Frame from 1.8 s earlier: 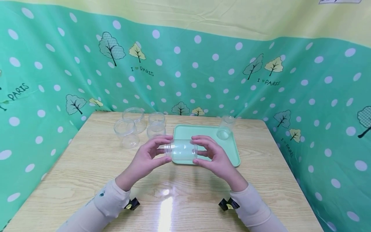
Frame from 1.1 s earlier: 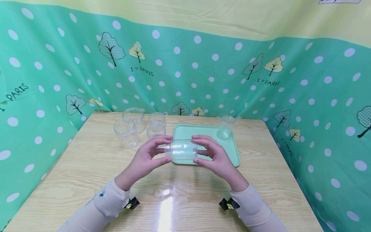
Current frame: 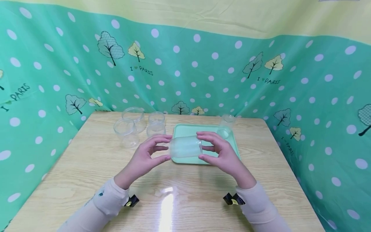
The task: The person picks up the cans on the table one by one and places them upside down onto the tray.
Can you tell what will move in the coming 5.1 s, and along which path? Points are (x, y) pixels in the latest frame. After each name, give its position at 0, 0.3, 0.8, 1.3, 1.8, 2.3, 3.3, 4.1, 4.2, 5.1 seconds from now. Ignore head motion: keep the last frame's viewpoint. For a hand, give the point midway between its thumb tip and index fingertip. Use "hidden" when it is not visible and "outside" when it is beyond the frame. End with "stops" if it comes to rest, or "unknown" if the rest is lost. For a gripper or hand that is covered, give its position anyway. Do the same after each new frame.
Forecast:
slim clear plastic can: (185, 147) (191, 143) (203, 136) (215, 137) (222, 138) (225, 139) (229, 144) stops
left hand: (167, 151) (170, 154) (172, 161) (174, 168) stops
right hand: (196, 148) (202, 144) (212, 137) (218, 135) (222, 136) (223, 136) (226, 140) stops

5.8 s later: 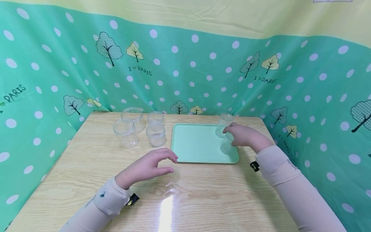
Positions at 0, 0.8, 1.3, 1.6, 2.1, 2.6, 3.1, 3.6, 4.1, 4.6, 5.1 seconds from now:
left hand: (173, 168) (172, 168) (171, 167) (171, 167) (170, 166) (170, 166) (170, 166) (170, 167) (169, 168) (169, 166) (169, 160)
right hand: (227, 139) (218, 137) (212, 141) (211, 143) (206, 147) (203, 150) (201, 152) stops

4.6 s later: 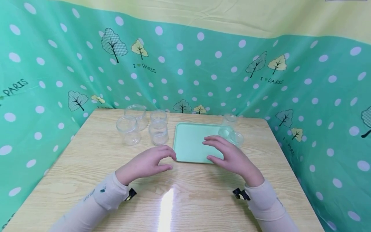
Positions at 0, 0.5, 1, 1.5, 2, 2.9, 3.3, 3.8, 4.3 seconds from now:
left hand: (171, 165) (171, 160) (167, 149) (165, 137) (162, 133) (160, 132) stops
right hand: (203, 152) (203, 153) (203, 154) (202, 157) (202, 159) stops

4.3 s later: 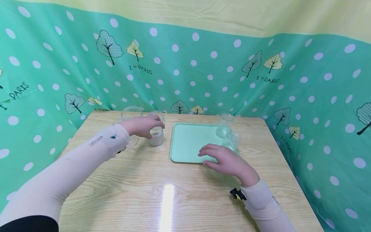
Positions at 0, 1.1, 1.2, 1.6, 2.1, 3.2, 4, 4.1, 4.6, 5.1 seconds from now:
wide clear plastic can: (155, 134) (156, 124) (157, 124) (159, 126) (161, 128) (169, 139) (174, 147) stops
left hand: (155, 134) (151, 123) (151, 123) (151, 125) (153, 128) (157, 141) (160, 150) stops

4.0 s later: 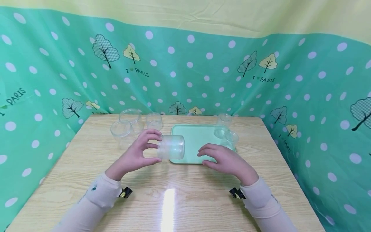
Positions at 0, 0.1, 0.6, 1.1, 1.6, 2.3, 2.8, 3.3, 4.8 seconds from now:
wide clear plastic can: (171, 148) (171, 148) (172, 148) (173, 147) (175, 148) (178, 151) (179, 152) stops
right hand: (199, 161) (199, 161) (198, 159) (197, 153) (195, 150) (191, 152) (189, 154) (188, 155) (188, 157)

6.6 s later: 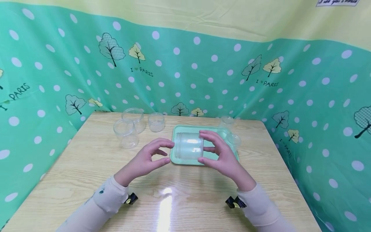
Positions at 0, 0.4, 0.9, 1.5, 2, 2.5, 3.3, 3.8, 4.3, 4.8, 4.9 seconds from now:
wide clear plastic can: (188, 146) (196, 140) (197, 129) (199, 124) (199, 123) (201, 125) (203, 129) stops
left hand: (169, 155) (171, 161) (173, 166) (172, 171) (172, 175) (172, 176) stops
right hand: (197, 147) (203, 140) (200, 128) (199, 122) (196, 121) (198, 122) (202, 126) stops

